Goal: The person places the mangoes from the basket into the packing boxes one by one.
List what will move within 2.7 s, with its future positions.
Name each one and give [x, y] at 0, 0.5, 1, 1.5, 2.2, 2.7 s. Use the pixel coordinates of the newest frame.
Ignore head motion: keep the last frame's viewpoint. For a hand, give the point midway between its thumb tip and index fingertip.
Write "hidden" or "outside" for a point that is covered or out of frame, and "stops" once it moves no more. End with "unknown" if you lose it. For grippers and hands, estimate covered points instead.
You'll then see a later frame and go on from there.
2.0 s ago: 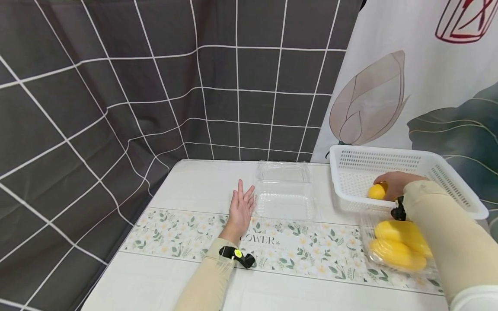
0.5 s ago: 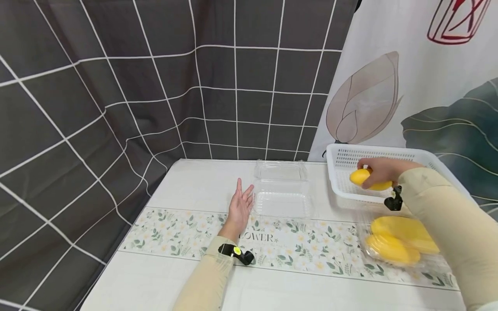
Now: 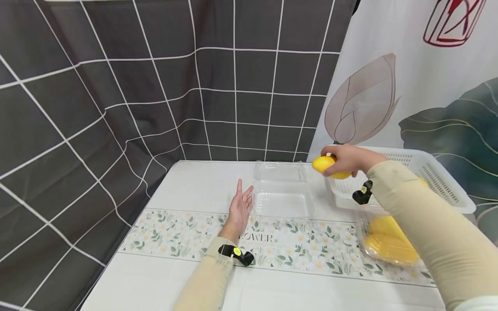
small yellow mango: [331, 168] [296, 178] [277, 195] [271, 203] stops
right hand: [325, 168] [291, 176] [272, 192] [268, 198] [266, 197] [279, 175]

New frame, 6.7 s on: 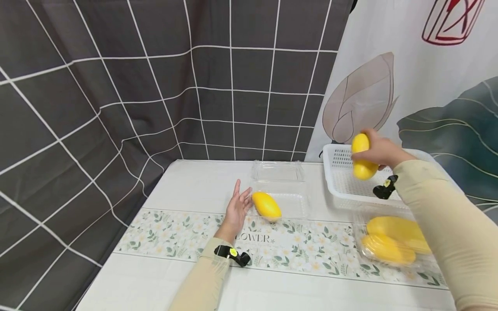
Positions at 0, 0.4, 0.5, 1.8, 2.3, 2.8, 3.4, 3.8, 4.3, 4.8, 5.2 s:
large yellow mango: [363, 157] [330, 158] [324, 160] [290, 195] [288, 198] [289, 200] [283, 199] stops
right hand: [360, 145] [326, 147] [319, 149] [281, 191] [279, 197] [279, 199] [307, 171] [314, 181] [305, 183] [316, 180] [314, 177]

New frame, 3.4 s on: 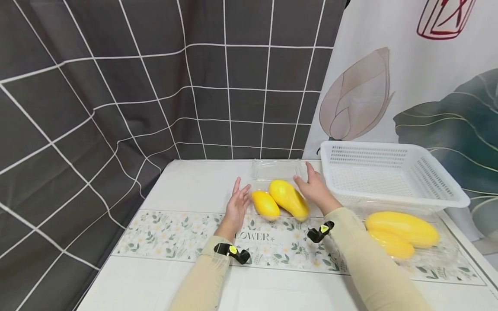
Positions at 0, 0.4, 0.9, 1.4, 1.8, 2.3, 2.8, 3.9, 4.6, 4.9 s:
clear plastic clamshell box: [279, 194] [279, 194] [272, 193] [270, 193] [270, 193] [270, 191] [270, 189] stops
left hand: [242, 183] [241, 180] [239, 181] [235, 181] [235, 179] stops
right hand: [305, 169] [312, 179] [303, 181] [314, 177] [312, 175] [311, 174] [312, 172] [305, 177] stops

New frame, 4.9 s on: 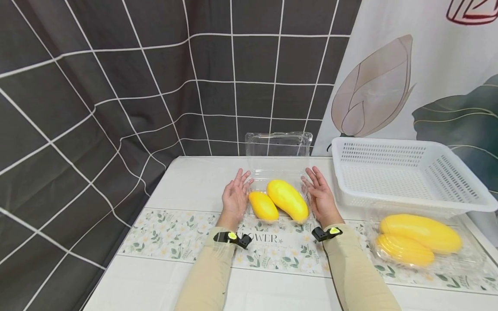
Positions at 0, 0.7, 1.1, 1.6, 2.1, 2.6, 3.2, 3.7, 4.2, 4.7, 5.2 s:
clear plastic clamshell box: [279, 187] [278, 188] [279, 189] [279, 190] [279, 193] [280, 199] [279, 195] [278, 191] stops
left hand: [240, 175] [242, 175] [242, 174] [241, 174] [242, 174] [248, 177] [256, 184] [257, 183] [257, 185] [256, 187] [248, 187]
right hand: [314, 178] [316, 171] [317, 169] [320, 167] [322, 166] [318, 173] [308, 187] [307, 186] [305, 189] [306, 190] [313, 188]

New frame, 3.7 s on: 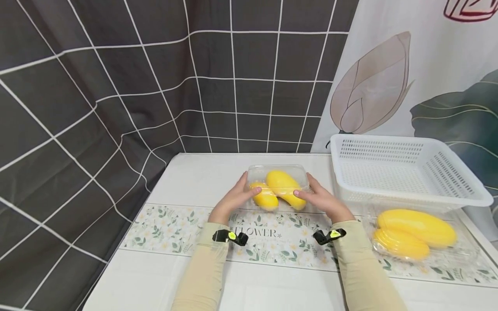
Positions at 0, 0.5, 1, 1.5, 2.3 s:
clear plastic clamshell box: [277, 187] [277, 186] [278, 186] [277, 186] [276, 177]
left hand: [256, 179] [256, 181] [256, 183] [247, 184] unknown

